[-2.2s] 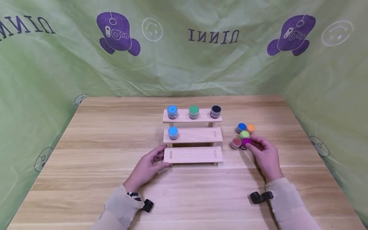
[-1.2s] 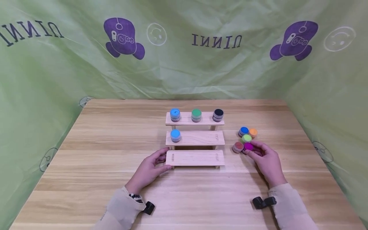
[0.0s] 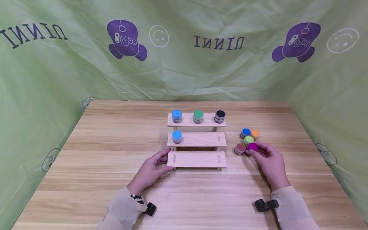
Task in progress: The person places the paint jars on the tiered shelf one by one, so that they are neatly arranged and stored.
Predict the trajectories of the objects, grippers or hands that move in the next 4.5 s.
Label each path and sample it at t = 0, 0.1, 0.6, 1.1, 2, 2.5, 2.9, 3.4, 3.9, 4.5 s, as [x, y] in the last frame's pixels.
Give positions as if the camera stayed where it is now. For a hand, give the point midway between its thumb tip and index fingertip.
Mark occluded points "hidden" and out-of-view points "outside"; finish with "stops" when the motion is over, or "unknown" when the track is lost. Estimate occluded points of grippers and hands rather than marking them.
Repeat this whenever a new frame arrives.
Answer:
magenta paint jar: [252, 148] [252, 148] [253, 147] [247, 145] [234, 140] [227, 139] [220, 138] [214, 138] [207, 138] [203, 137]
right hand: [254, 146] [254, 146] [254, 144] [250, 143] [236, 138] [227, 138] [221, 137] [214, 137] [209, 137] [203, 136]

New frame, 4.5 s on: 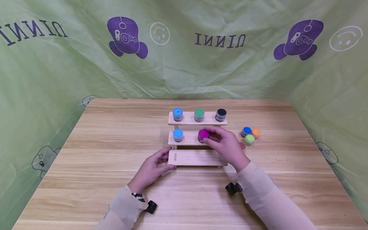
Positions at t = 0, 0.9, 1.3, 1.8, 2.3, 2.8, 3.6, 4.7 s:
right hand: [204, 135] [201, 135] [201, 135] [201, 134] [207, 135] [215, 136] [228, 139] [238, 140]

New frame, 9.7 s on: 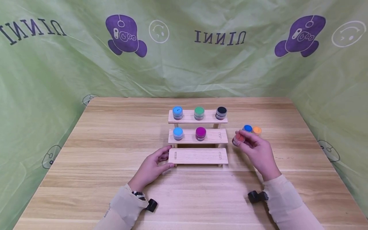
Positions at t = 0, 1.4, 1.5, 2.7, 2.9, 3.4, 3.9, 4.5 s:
reddish-brown paint jar: [238, 139] [229, 135] [228, 135] [223, 134] stops
right hand: [237, 137] [228, 132] [228, 133] [222, 132] [221, 132] [221, 132] [222, 132] [229, 131]

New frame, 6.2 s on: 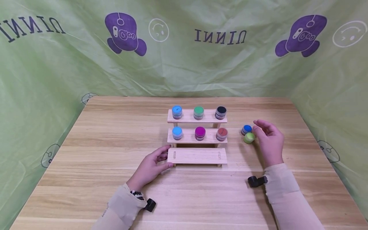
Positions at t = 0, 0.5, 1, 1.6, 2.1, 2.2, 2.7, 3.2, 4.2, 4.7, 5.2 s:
orange paint jar: [256, 131] [256, 131] [256, 131] [256, 131] [256, 131] [256, 131] [259, 130] [260, 130] [257, 126] [252, 127] [245, 129]
right hand: [256, 123] [259, 124] [259, 125] [258, 128] [258, 128] [258, 128] [260, 127] [261, 126] [259, 122] [253, 123] [247, 124]

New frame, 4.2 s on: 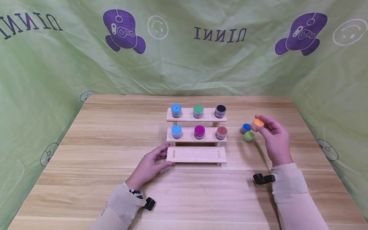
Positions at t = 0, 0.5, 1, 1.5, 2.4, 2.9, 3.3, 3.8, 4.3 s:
orange paint jar: [257, 125] [252, 125] [245, 128] [237, 131] [219, 140] [207, 146] [200, 151] [195, 155] [193, 155]
right hand: [259, 121] [253, 121] [247, 123] [240, 127] [221, 137] [208, 145] [200, 150] [194, 154] [193, 155]

